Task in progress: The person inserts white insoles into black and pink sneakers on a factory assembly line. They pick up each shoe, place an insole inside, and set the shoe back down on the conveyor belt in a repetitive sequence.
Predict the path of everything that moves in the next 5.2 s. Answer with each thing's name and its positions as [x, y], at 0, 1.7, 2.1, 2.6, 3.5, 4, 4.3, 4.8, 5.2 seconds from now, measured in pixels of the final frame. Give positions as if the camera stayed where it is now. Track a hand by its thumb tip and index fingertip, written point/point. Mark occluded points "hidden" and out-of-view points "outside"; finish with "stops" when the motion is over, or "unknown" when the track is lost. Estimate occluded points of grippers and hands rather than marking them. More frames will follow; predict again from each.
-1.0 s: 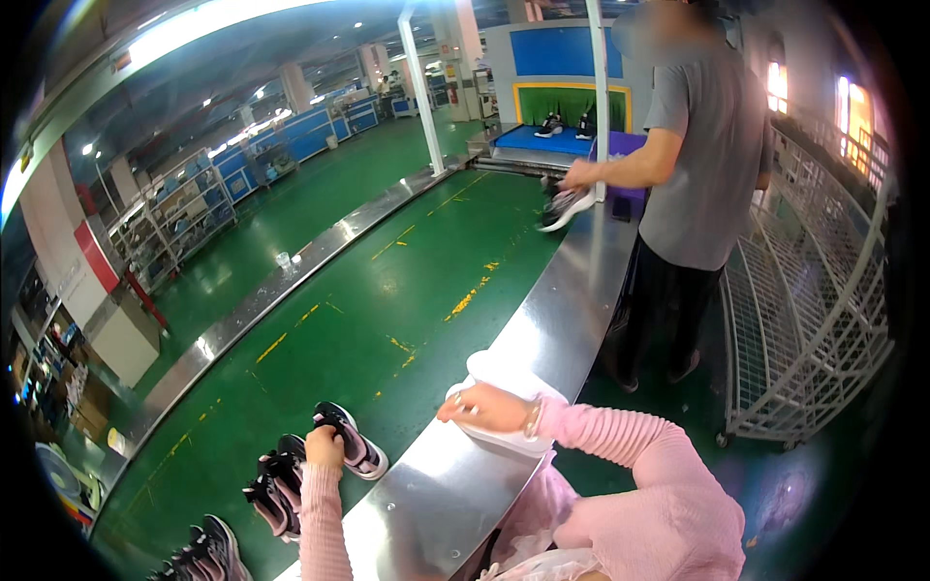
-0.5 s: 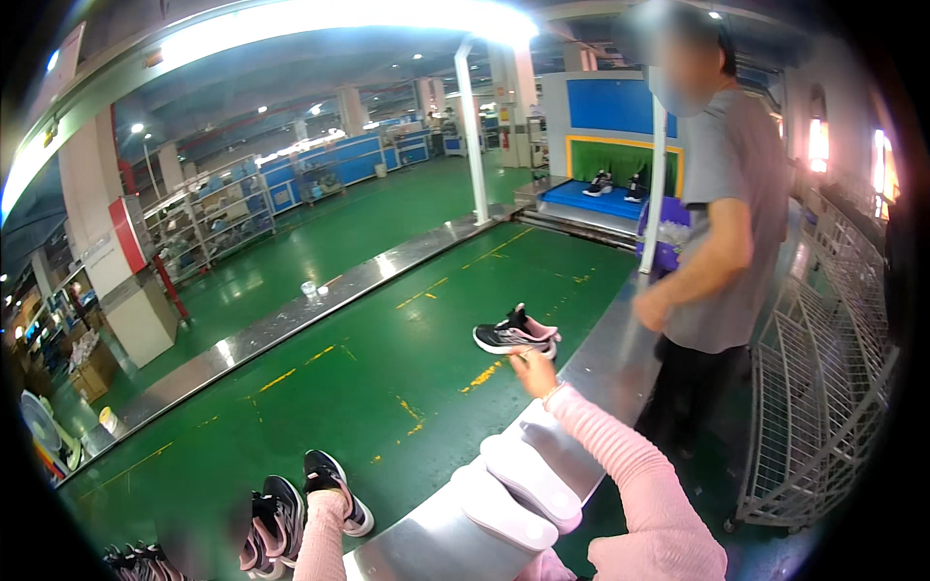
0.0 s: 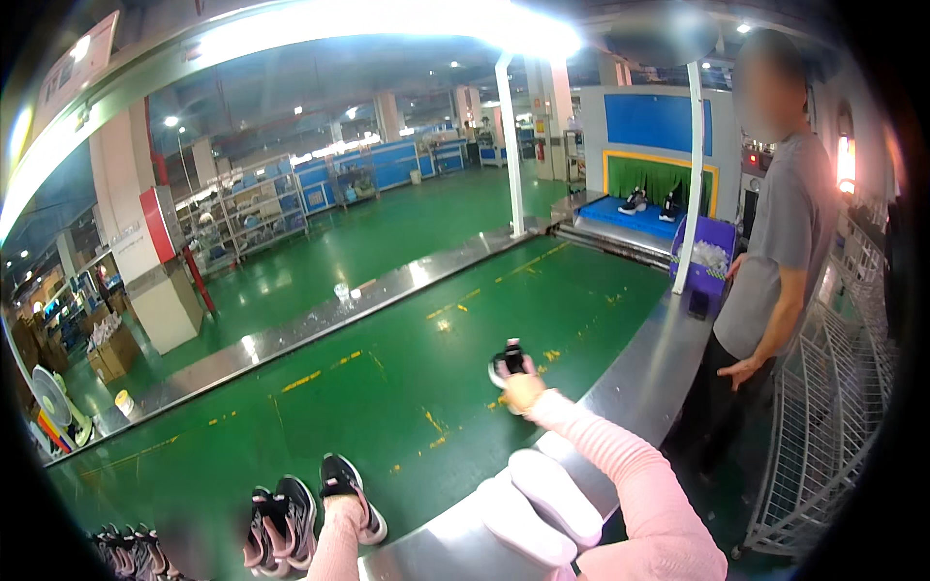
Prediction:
black and pink sneaker: [511, 366] [375, 502] [370, 507] [369, 497] [360, 487] [379, 489] [377, 486] [374, 490] [370, 492]
white insole: hidden [420, 493] [389, 482] hidden hidden hidden hidden hidden hidden
left hand: [348, 497]/[342, 488] [368, 460]/[367, 468] [367, 465]/[366, 473] [364, 470]/[366, 472] [367, 473]/[364, 472] [394, 485]/[387, 481] [378, 492]/[374, 488] [371, 511]/[363, 496] outside
right hand: [502, 393]/[492, 376] [419, 503]/[420, 502] [397, 483]/[403, 481] [374, 488]/[386, 485] [373, 487]/[373, 477] outside outside [522, 572]/[520, 570] [543, 546]/[542, 542]

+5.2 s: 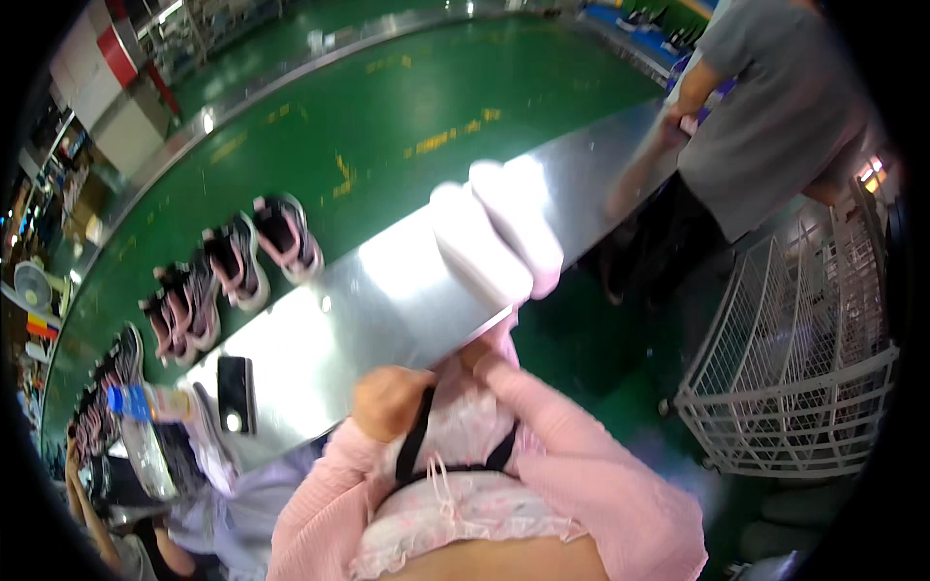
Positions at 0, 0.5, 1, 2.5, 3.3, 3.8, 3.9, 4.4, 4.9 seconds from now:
black smartphone: [235, 394] [235, 394] [235, 394] [235, 394] [235, 394] [290, 362] [301, 380] [281, 368] [261, 379]
right hand: [467, 334]/[467, 330] [469, 391]/[469, 389] [478, 357]/[477, 339] [522, 388]/[525, 396] [566, 317]/[563, 319] [484, 381]/[485, 370] [486, 382]/[485, 372] [468, 354]/[460, 352] [471, 296]/[464, 303]

